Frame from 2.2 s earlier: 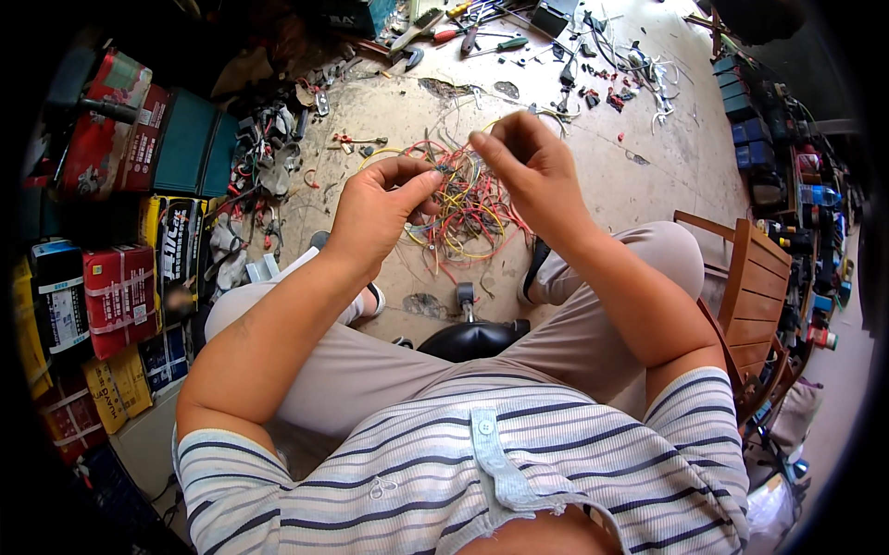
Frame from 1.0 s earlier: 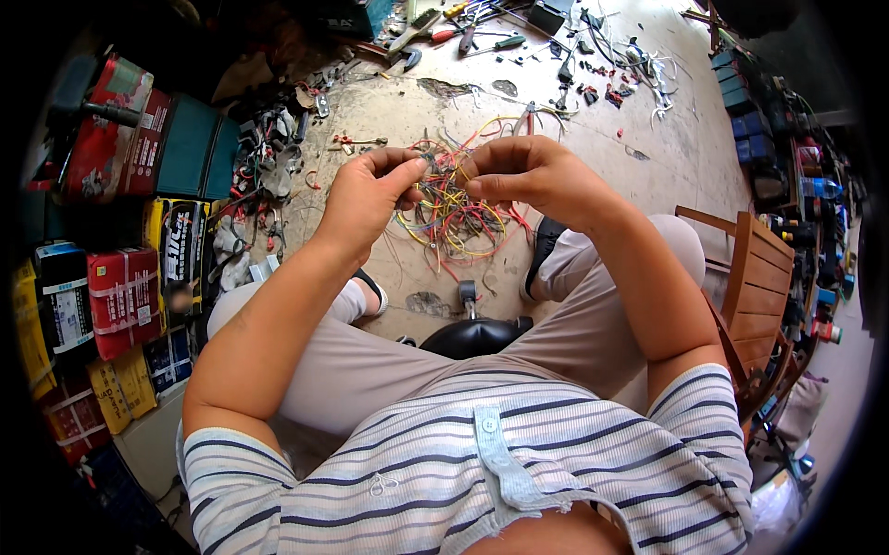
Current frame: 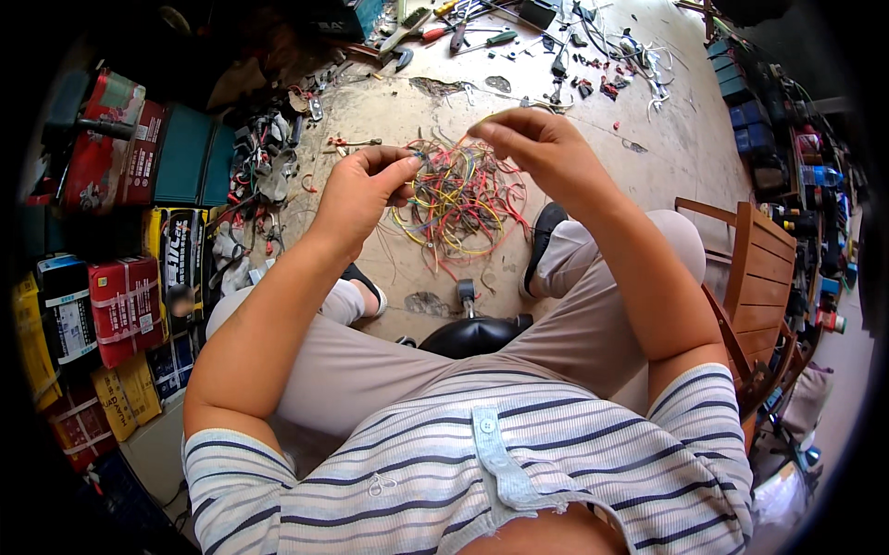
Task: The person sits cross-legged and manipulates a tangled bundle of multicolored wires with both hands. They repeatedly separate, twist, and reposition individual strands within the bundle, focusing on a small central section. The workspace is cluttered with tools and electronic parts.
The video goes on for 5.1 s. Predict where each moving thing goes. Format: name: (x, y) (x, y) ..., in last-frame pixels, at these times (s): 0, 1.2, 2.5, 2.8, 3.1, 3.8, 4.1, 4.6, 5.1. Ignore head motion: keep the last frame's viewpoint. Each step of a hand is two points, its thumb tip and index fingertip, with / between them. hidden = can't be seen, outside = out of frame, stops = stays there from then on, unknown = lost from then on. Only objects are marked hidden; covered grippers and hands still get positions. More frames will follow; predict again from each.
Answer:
small bundle of thin colored wires: (421, 158) (437, 174) (436, 173) (434, 174) (432, 176) (437, 178) (435, 174) (432, 164) (433, 162)
left hand: (414, 162)/(415, 162) (429, 183)/(429, 176) (433, 182)/(432, 180) (432, 182)/(430, 181) (431, 183)/(430, 183) (435, 187)/(437, 183) (426, 180)/(432, 175) (418, 172)/(432, 167) (415, 168)/(436, 168)
right hand: (486, 130)/(479, 134) (462, 168)/(460, 167) (461, 174)/(457, 164) (460, 174)/(456, 164) (460, 187)/(454, 174) (458, 179)/(455, 171) (458, 176)/(456, 163) (450, 166)/(446, 158) (455, 161)/(449, 157)

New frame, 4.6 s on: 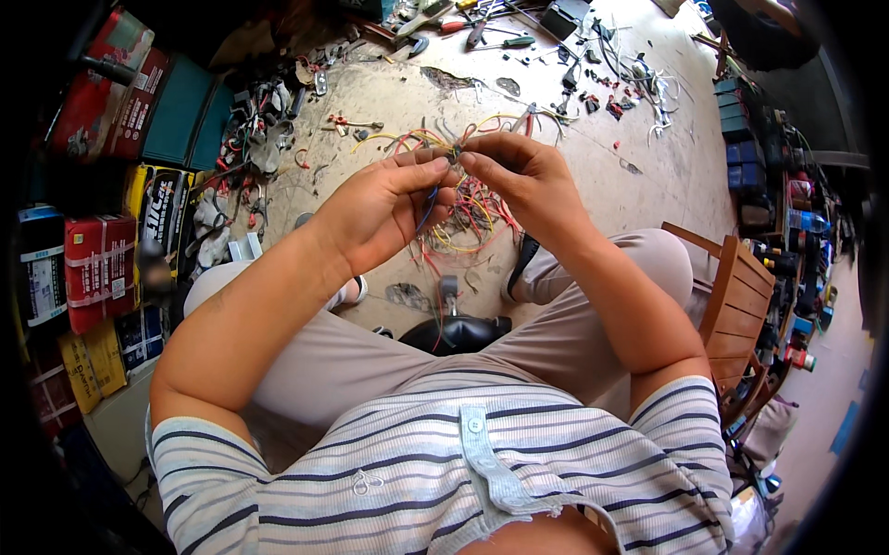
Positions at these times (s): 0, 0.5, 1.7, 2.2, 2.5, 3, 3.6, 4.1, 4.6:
small bundle of thin colored wires: (451, 157) (454, 155) (427, 155) (451, 161) (451, 159) (452, 168) stops
left hand: (437, 162)/(451, 159) (434, 158)/(455, 161) (417, 151)/(422, 146) (443, 169)/(442, 158) (441, 168)/(440, 160) (431, 167)/(445, 175) (438, 175)/(442, 171) (442, 165)/(450, 157) (440, 169)/(446, 161)
right hand: (470, 161)/(464, 153) (478, 157)/(469, 152) (498, 177)/(505, 174) (486, 152)/(475, 139) (471, 165)/(459, 145) (481, 157)/(466, 143) (478, 158)/(465, 145) (483, 150)/(468, 140) (476, 155)/(464, 144)

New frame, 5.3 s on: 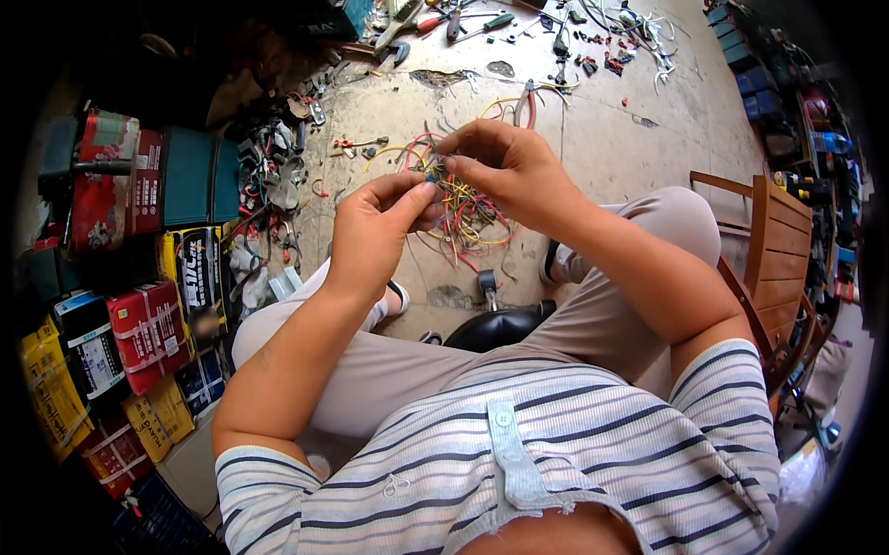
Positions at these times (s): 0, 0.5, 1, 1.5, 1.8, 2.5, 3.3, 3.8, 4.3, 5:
small bundle of thin colored wires: (435, 175) (444, 195) (430, 191) (416, 181) (422, 183) (424, 185) (425, 188) (421, 190) (420, 184) (426, 184)
left hand: (428, 187)/(432, 182) (439, 203)/(442, 200) (423, 188)/(429, 194) (413, 177)/(409, 181) (414, 181)/(412, 186) (415, 185)/(414, 191) (412, 190)/(415, 191) (407, 190)/(417, 193) (410, 184)/(409, 189) (416, 187)/(413, 191)
right hand: (455, 160)/(445, 147) (481, 107)/(472, 82) (442, 147)/(436, 140) (451, 141)/(446, 143) (449, 158)/(452, 156) (448, 166)/(446, 162) (449, 170)/(448, 164) (455, 176)/(449, 171) (453, 173)/(452, 161) (456, 179)/(461, 171)

